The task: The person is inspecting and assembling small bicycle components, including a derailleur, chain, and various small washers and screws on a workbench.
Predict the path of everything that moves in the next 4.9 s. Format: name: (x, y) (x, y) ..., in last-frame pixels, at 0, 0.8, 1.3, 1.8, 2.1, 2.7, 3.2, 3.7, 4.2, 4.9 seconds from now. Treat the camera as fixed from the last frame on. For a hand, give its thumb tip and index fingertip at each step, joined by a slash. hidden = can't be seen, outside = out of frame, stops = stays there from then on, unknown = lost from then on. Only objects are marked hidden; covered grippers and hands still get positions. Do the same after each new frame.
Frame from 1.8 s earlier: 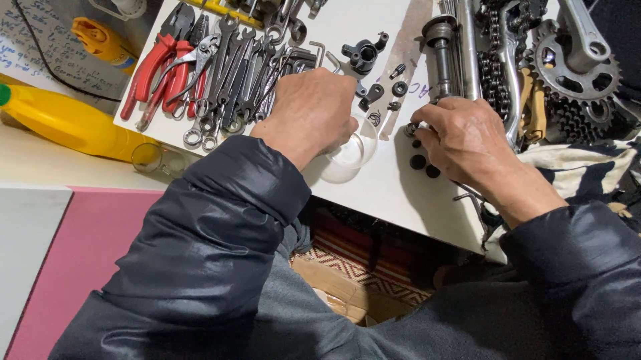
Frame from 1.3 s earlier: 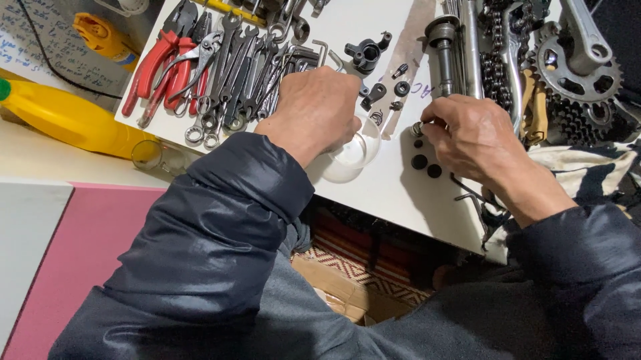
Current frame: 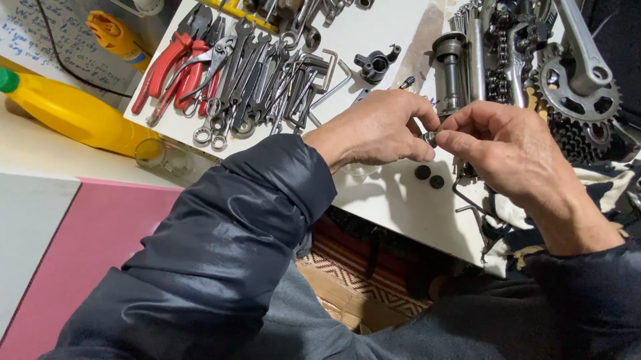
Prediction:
small metal piston with spring: (431, 139) (438, 131) (467, 74) (457, 40) (456, 32) (467, 24) (485, 26) (496, 47) (505, 52) (513, 92)
round black rubber cap: (437, 182) (437, 182) (437, 182) (437, 182) (437, 182) (429, 184) (461, 166) (516, 134) (527, 132) (563, 118)
left hand: (429, 159)/(433, 137) (438, 149)/(434, 140) (454, 60)/(464, 81) (437, 30)/(465, 35) (432, 26)/(461, 27) (445, 18)/(475, 25) (459, 23)/(482, 36) (472, 42)/(488, 48) (483, 43)/(499, 49) (495, 81)/(505, 90)
right hand: (444, 141)/(445, 142) (451, 138)/(446, 132) (489, 110)/(471, 108) (449, 160)/(448, 150) (443, 186)/(444, 169) (431, 196)/(444, 193) (468, 159)/(467, 140) (522, 152)/(511, 116) (507, 158)/(514, 122) (535, 142)/(550, 109)

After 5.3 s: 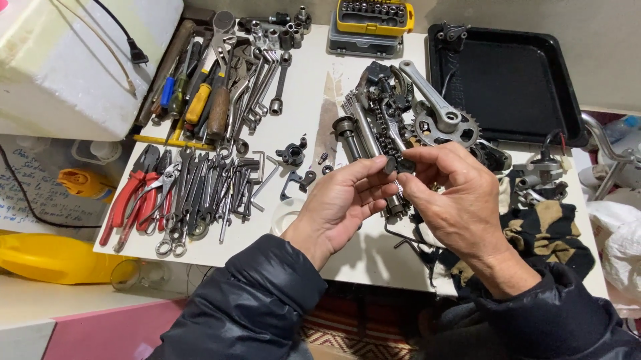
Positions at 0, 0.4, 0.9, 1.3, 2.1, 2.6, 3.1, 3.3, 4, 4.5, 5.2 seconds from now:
small metal piston with spring: (390, 164) (391, 166) (397, 168) (400, 168) (399, 168) (394, 164) (396, 166) (395, 167) (386, 183) (380, 191) (370, 210)
left hand: (377, 160)/(385, 167) (380, 164)/(388, 170) (385, 166)/(395, 171) (387, 167)/(398, 171) (387, 167)/(399, 173) (397, 176)/(405, 166) (401, 181)/(400, 161) (399, 182)/(397, 162) (383, 196)/(384, 179) (369, 197)/(373, 188) (333, 186)/(339, 168)
right hand: (404, 178)/(404, 156) (400, 182)/(405, 161) (400, 183)/(402, 159) (398, 185)/(403, 157) (403, 184)/(404, 163) (408, 183)/(406, 161) (407, 185)/(404, 161) (416, 185)/(403, 163) (388, 194)/(391, 178) (382, 193)/(388, 188) (376, 211)/(376, 204)

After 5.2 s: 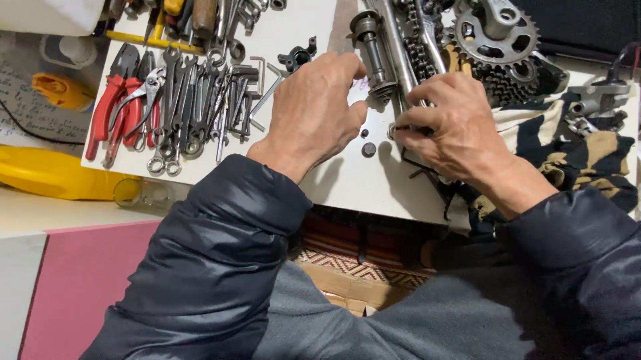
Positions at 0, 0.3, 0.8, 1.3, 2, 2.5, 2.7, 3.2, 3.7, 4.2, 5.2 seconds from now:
small metal piston with spring: (394, 132) (381, 141) (381, 140) (382, 142) (384, 140) stops
left hand: (352, 99)/(360, 74) (353, 103)/(350, 82) (341, 104)/(336, 90) (345, 107)/(337, 91) (346, 112)/(338, 94) (341, 109)/(336, 96) (326, 97)/(340, 82) (353, 70)/(358, 69) (368, 58)/(357, 94) (393, 82)/(367, 107) (415, 91)/(395, 107)
right hand: (399, 134)/(400, 125) (388, 142)/(390, 131) (391, 144)/(390, 131) (380, 158)/(384, 132) (375, 151)/(378, 131) (379, 122)/(381, 125) (393, 93)/(390, 100) (410, 117)/(409, 117) (411, 110)/(415, 111) (408, 112)/(417, 117) (436, 103)/(442, 129)

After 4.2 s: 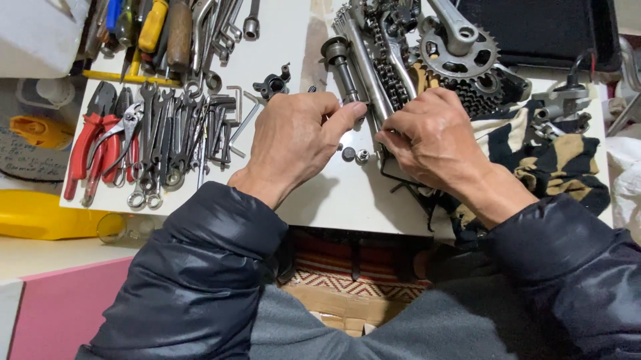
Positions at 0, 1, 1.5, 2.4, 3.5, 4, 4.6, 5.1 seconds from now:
clear plastic cup: hidden hidden hidden hidden (284, 168) (284, 168) (413, 112) outside
left hand: (358, 108)/(339, 131) (381, 114)/(366, 129) (382, 110)/(369, 124) (383, 66)/(355, 116) (259, 151)/(250, 158) (288, 154)/(281, 160) (378, 131)/(366, 128) (350, 130)/(347, 128)
right hand: (381, 132)/(389, 137) (403, 123)/(412, 148) (423, 123)/(424, 152) (400, 121)/(413, 130) (393, 144)/(393, 139) (373, 197)/(357, 158) (434, 153)/(430, 143) (568, 27)/(572, 21)

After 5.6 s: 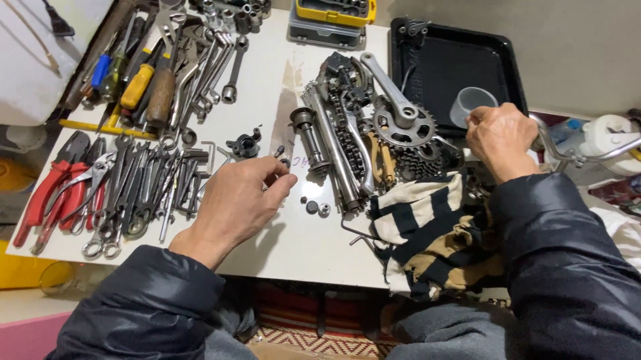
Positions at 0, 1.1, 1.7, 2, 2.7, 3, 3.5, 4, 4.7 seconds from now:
small metal piston with spring: (324, 209) (324, 209) (324, 209) (324, 209) (329, 210) (329, 210) (330, 210) (330, 210) (336, 200)
clear plastic cup: (473, 108) (459, 113) stops
left hand: (289, 178)/(283, 183) (219, 132)/(223, 125) (240, 137)/(243, 134) (241, 142)/(242, 138) (245, 146)/(248, 145) (248, 147)/(248, 145) (250, 149)/(251, 147) (253, 150)/(254, 149) (281, 173)/(282, 170)
right hand: (473, 119)/(477, 120) (346, 282)/(341, 254) (341, 245)/(341, 234) (337, 216)/(338, 202) (339, 215)/(338, 202) (340, 214)/(339, 204) (341, 214)/(338, 205) (339, 212)/(339, 206) (341, 196)/(343, 196)

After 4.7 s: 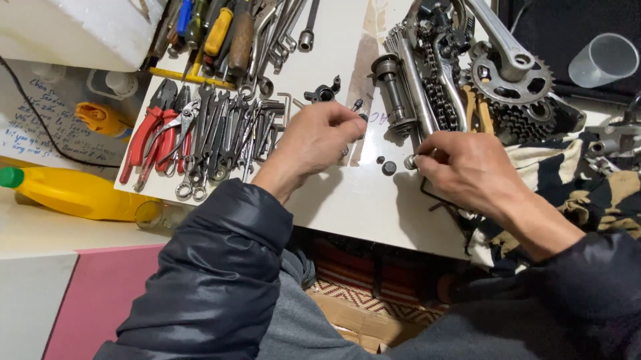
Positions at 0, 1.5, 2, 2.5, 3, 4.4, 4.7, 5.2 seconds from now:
small metal piston with spring: (412, 162) (427, 109) (362, 74) (312, 68) (305, 65) (391, 93) hidden hidden
black cylindrical housing with arm: (324, 95) (324, 95) (324, 95) (341, 76) (361, 55) (421, 81) (420, 89) (424, 98)
left hand: (360, 127)/(358, 125) (411, 105)/(434, 106) (340, 80)/(363, 68) (293, 67)/(313, 68) (288, 67)/(308, 65) (376, 88)/(387, 90) (387, 95)/(397, 97) (394, 93)/(403, 98)
right hand: (421, 157)/(421, 158) (450, 110)/(450, 98) (389, 74)/(385, 68) (339, 100)/(319, 87) (330, 104)/(334, 100) (439, 102)/(448, 86) (442, 109)/(442, 100) (442, 113)/(444, 102)

